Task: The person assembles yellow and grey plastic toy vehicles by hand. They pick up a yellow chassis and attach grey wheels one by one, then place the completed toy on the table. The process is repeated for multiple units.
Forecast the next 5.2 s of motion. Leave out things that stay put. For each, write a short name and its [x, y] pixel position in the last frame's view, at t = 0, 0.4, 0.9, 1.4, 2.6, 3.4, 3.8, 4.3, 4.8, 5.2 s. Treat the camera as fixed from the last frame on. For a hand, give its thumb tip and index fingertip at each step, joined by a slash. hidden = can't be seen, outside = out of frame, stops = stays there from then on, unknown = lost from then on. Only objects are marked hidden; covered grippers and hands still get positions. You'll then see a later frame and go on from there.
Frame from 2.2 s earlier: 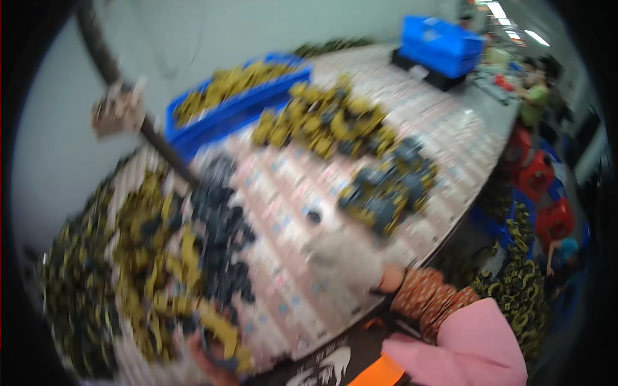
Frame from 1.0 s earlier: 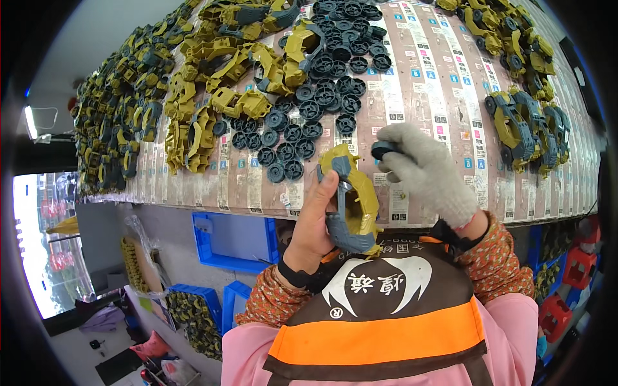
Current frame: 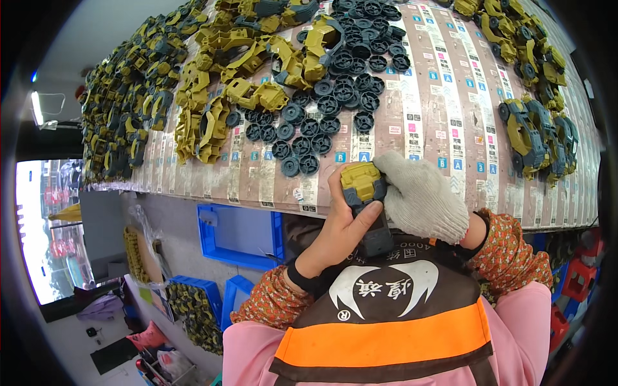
yellow and grey toy vehicle body: [367, 205] [331, 200] [320, 190] [324, 186] [348, 182] [356, 181] [328, 201] [332, 212] [343, 207] [340, 204]
grey plastic wheel: [345, 154] [325, 156] [310, 147] [310, 142] hidden hidden hidden hidden hidden hidden
grey plastic wheel: hidden hidden [386, 139] [365, 189] hidden hidden hidden hidden hidden hidden
grey plastic wheel: hidden hidden [365, 111] [365, 111] [365, 111] [365, 111] [365, 111] [363, 133] [354, 168] [336, 175]
left hand: [380, 205]/[353, 162] [302, 173]/[330, 168] [284, 166]/[315, 158] [290, 166]/[320, 156] [360, 186]/[314, 138] [285, 183]/[297, 144] [264, 180]/[300, 161] [273, 185]/[328, 161] [319, 181]/[323, 159] [352, 201]/[320, 167]
right hand: [392, 186]/[380, 165] [359, 121]/[354, 114] [391, 144]/[385, 132] [375, 199]/[363, 172] [390, 205]/[375, 177] [388, 179]/[392, 162] [383, 129]/[385, 124] [364, 139]/[372, 126] [364, 180]/[356, 154] [372, 199]/[360, 175]

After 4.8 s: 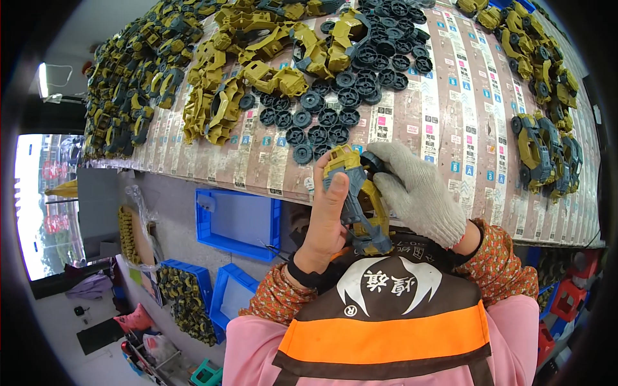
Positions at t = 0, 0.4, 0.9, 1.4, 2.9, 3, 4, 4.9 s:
yellow and grey toy vehicle body: [357, 201] [354, 198] [329, 204] [314, 198] [322, 178] [322, 179] [332, 156] hidden
grey plastic wheel: [373, 162] [354, 168] [332, 174] [305, 161] [312, 141] [312, 141] hidden hidden
left hand: [338, 171]/[340, 150] [368, 196]/[336, 159] [303, 182]/[304, 158] [265, 175]/[302, 166] [271, 162]/[308, 149] [271, 162]/[308, 149] [276, 136]/[308, 122] [235, 158]/[234, 143]
right hand: [381, 175]/[376, 149] [386, 196]/[376, 170] [353, 145]/[353, 137] [349, 144]/[344, 132] [381, 199]/[376, 179] [379, 201]/[375, 181] [376, 199]/[380, 173] [581, 97]/[589, 108]

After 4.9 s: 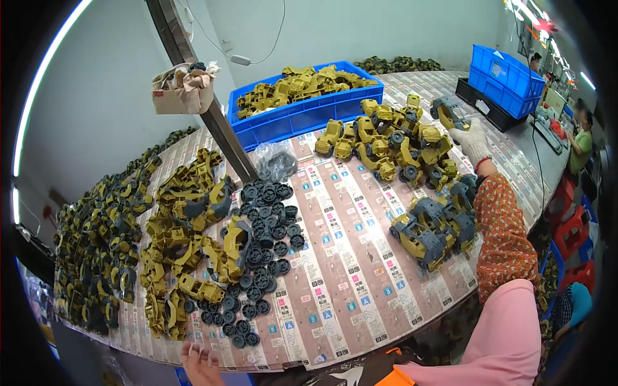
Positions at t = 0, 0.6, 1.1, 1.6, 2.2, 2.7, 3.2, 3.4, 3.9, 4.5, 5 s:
yellow and grey toy vehicle body: [450, 115] [415, 109] [416, 108] [423, 105] [458, 130] [442, 203] stops
yellow and grey toy vehicle body: [237, 247] [237, 247] [237, 247] [237, 247] [237, 247] [237, 247] [237, 247] [237, 247] [242, 228] [221, 341] [255, 355]
grey plastic wheel: hidden hidden hidden hidden hidden hidden hidden hidden hidden [276, 264] [266, 304]
left hand: [194, 349]/[190, 338] [197, 362]/[192, 351] [201, 364]/[197, 354] [202, 366]/[199, 356] [195, 358]/[193, 349] [197, 355]/[193, 342] [201, 332]/[196, 323] [220, 293]/[213, 281] [254, 235]/[231, 213] [184, 334]/[207, 313] [229, 350]/[255, 334]
right hand: [451, 131]/[465, 127] [421, 121]/[431, 108] [417, 122]/[433, 113] [426, 115]/[439, 109] [478, 144]/[478, 139] [454, 225]/[464, 197] [395, 259]/[386, 240] [358, 294]/[344, 279] [348, 320]/[337, 309] [280, 265]/[286, 256] [271, 310]/[268, 298]

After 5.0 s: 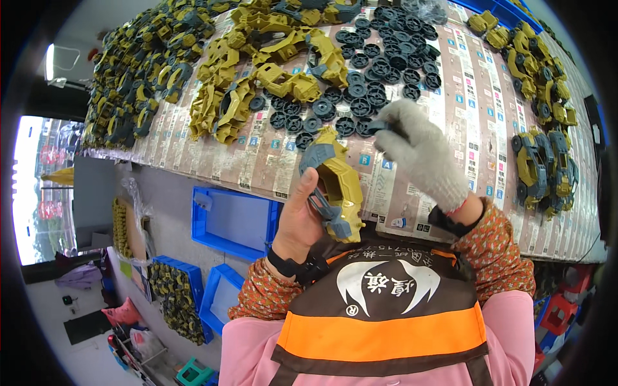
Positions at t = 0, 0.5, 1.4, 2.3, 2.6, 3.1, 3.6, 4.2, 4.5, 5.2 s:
yellow and grey toy vehicle body: [332, 185] [353, 187] [339, 188] [313, 182] [313, 181] [344, 158] [364, 211] [316, 181] [311, 188] [321, 186]
grey plastic wheel: [380, 125] [377, 158] [352, 155] [307, 142] [308, 142] hidden hidden hidden hidden hidden
left hand: [303, 167]/[338, 159] [365, 192]/[348, 161] [342, 184]/[338, 162] [286, 164]/[312, 154] [293, 165]/[311, 154] [367, 174]/[318, 129] [345, 169]/[363, 153] [290, 160]/[311, 148] [287, 168]/[309, 152] [299, 166]/[320, 151]
right hand: [383, 134]/[386, 120] [386, 171]/[382, 145] [379, 128]/[388, 129] [362, 202]/[356, 180] [366, 208]/[360, 188] [376, 212]/[367, 191] [399, 201]/[377, 153] [373, 135]/[370, 123] [356, 107]/[352, 95] [387, 115]/[380, 108]

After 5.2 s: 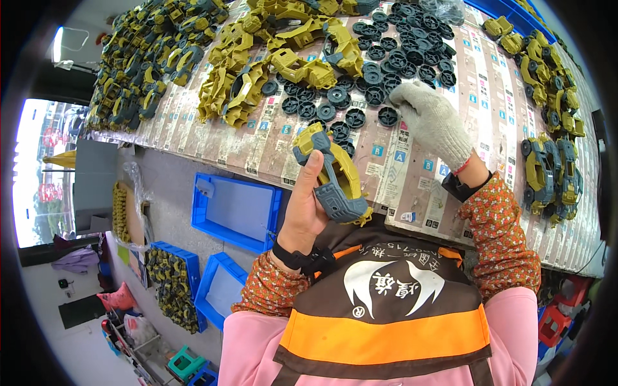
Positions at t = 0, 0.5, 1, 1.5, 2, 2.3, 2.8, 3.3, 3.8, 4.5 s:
yellow and grey toy vehicle body: [332, 175] [337, 177] [352, 183] [356, 183] [361, 187] [344, 178] [328, 164] [336, 163] [339, 167] [445, 141]
grey plastic wheel: [387, 117] [394, 126] [370, 136] [374, 151] [359, 143] [351, 139] [316, 118] [326, 117] [345, 123] hidden
grey plastic wheel: hidden hidden hidden hidden hidden [391, 85] [380, 160] [381, 171] [378, 188] hidden
left hand: [310, 152]/[332, 140] [312, 155]/[335, 141] [352, 168]/[362, 159] [369, 182]/[356, 158] [371, 183]/[361, 160] [342, 163]/[351, 156] [296, 145]/[327, 133] [307, 146]/[337, 134] [324, 158]/[340, 142] [425, 159]/[428, 109]
right hand: [402, 108]/[395, 100] [400, 126]/[397, 111] [377, 147]/[375, 129] [387, 160]/[379, 142] [400, 138]/[392, 137] [396, 87]/[404, 82] [387, 166]/[385, 149] [388, 181]/[388, 165] [391, 200]/[382, 184] [466, 201]/[502, 168]

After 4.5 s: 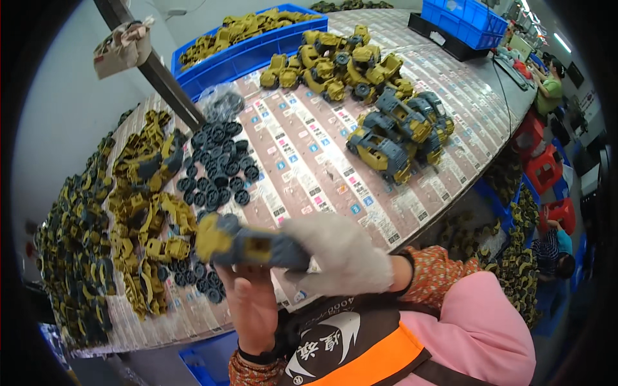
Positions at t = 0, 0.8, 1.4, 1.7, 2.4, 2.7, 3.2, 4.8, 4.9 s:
yellow and grey toy vehicle body: [253, 245] [436, 109] [436, 104] stops
yellow and grey toy vehicle body: [179, 214] [179, 214] [179, 214] [179, 214] [181, 210] [179, 218] [172, 236] [236, 306] [235, 306]
left hand: [232, 282]/[224, 238] [183, 288]/[170, 284] [213, 281]/[190, 271] [215, 281]/[201, 268] [189, 198]/[160, 195] [181, 211]/[157, 198] [162, 247]/[155, 223] [210, 305]/[232, 285] [211, 304]/[233, 283]
right hand: [296, 270]/[290, 231] [451, 122]/[454, 112] [421, 118]/[419, 99] [366, 180]/[353, 165] [297, 271]/[283, 264] [304, 262]/[288, 255] [263, 260]/[249, 244] [267, 230]/[259, 219] [263, 237]/[256, 227]

